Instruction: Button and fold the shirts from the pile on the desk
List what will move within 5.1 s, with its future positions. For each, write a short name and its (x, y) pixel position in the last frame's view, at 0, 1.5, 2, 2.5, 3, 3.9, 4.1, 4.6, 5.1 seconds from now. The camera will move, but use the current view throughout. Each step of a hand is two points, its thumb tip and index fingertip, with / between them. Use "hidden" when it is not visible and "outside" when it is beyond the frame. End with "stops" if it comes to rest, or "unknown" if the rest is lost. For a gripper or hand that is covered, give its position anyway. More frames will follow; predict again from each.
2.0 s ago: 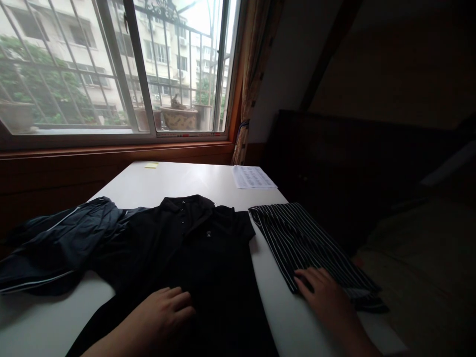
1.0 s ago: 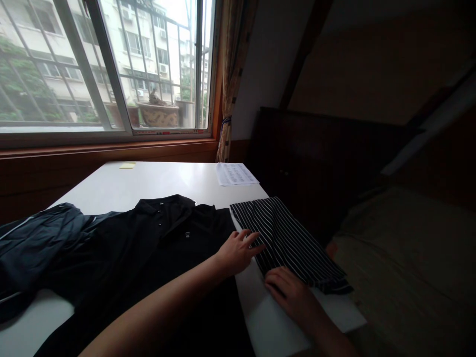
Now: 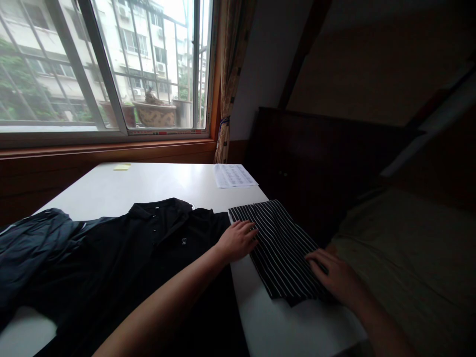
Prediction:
black polo shirt: (152, 280) (152, 280) (156, 304) (160, 332) (163, 325) (157, 319) (154, 318) (153, 319) (153, 322)
left hand: (258, 243)/(259, 233) (168, 319)/(180, 311) unknown
right hand: (310, 261)/(302, 259) (226, 292)/(221, 281) unknown

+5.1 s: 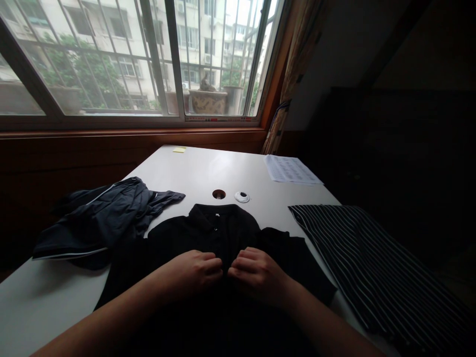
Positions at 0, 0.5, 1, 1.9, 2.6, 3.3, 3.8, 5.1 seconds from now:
left hand: (218, 278)/(212, 280) (221, 274)/(213, 278) (220, 273)/(211, 280) (218, 277)/(217, 276) (217, 277)/(220, 275) (218, 282)/(221, 279) (216, 281)/(218, 280) (214, 261)/(218, 259)
right hand: (231, 277)/(231, 277) (231, 276)/(231, 277) (233, 271)/(240, 273) (226, 273)/(226, 273) (230, 275)/(227, 273) (234, 280)/(231, 280) (234, 282)/(230, 280) (236, 257)/(231, 256)

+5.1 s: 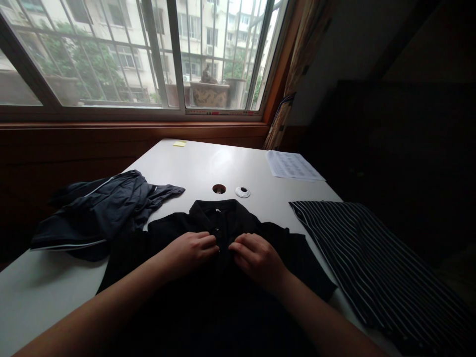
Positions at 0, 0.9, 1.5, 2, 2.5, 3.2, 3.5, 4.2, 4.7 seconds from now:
left hand: (213, 254)/(218, 253) (222, 251)/(212, 259) (221, 253)/(213, 260) (221, 252)/(212, 261) (221, 253)/(212, 261) (219, 258)/(228, 254) (220, 259)/(223, 256) stops
right hand: (235, 251)/(230, 250) (233, 253)/(229, 252) (235, 252)/(231, 253) (235, 254)/(236, 260) (231, 254)/(228, 255) (229, 255)/(229, 255) (229, 256)/(229, 255) stops

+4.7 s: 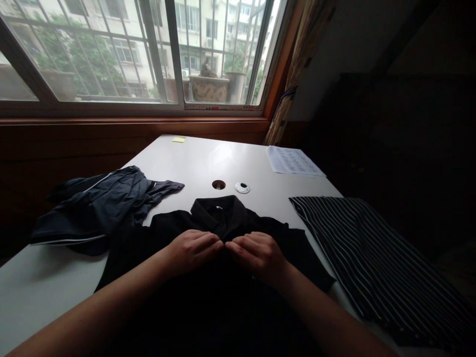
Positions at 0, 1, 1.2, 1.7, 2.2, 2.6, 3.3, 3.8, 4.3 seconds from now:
black polo shirt: (219, 295) (219, 293) (220, 292) (219, 293) (218, 297) (217, 296) (219, 286) stops
left hand: (220, 251)/(221, 250) (214, 244)/(218, 244) (212, 236)/(219, 232) (214, 231)/(221, 224) (215, 227)/(219, 223) (217, 227)/(217, 224) (219, 229)/(222, 228) (217, 232)/(216, 228) (212, 228)/(215, 228)
right hand: (233, 252)/(224, 250) (232, 244)/(232, 245) (237, 240)/(231, 228) (242, 231)/(235, 227) (238, 229)/(231, 227) (226, 225)/(222, 225) (228, 228)/(225, 229) (228, 230)/(223, 230) (227, 232)/(219, 231)

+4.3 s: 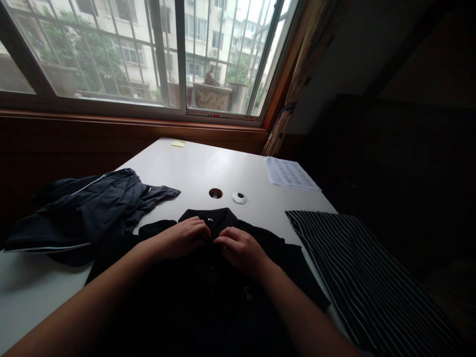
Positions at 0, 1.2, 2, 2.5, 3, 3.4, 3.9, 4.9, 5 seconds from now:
left hand: (207, 241)/(210, 241) (212, 240)/(215, 240) (209, 244)/(214, 243) (211, 241)/(210, 242) (215, 240)/(214, 241) (216, 241)/(216, 241) (215, 239)/(218, 239) stops
right hand: (222, 246)/(214, 244) (223, 244)/(215, 241) (219, 242)/(216, 243) (221, 240)/(216, 242) (226, 236)/(222, 238) (225, 239)/(220, 238) (225, 239)/(220, 237) (223, 240)/(220, 241) (223, 241)/(220, 241)

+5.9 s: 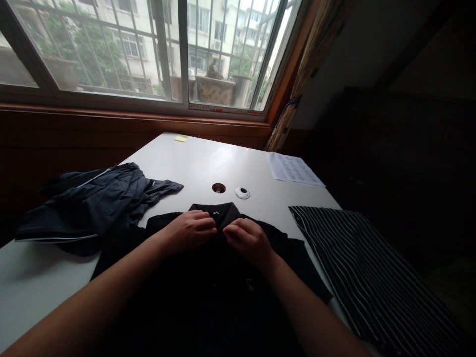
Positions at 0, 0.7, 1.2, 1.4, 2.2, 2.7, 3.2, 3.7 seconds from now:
black polo shirt: (216, 297) (214, 294) (211, 294) (209, 293) (208, 288) (207, 285) (205, 276) (203, 279)
left hand: (213, 234)/(212, 236) (203, 221)/(204, 218) (203, 217)/(207, 209) (204, 218)/(208, 206) (196, 197)/(202, 187) (258, 235)/(263, 222) (257, 225)/(260, 210) (269, 242)/(269, 221)
right hand: (228, 232)/(225, 234) (228, 232)/(220, 223) (256, 233)/(252, 218) (282, 246)/(286, 238) (297, 239)/(297, 237) (307, 245)/(312, 253) (314, 235)/(311, 228) (311, 254)/(326, 232)

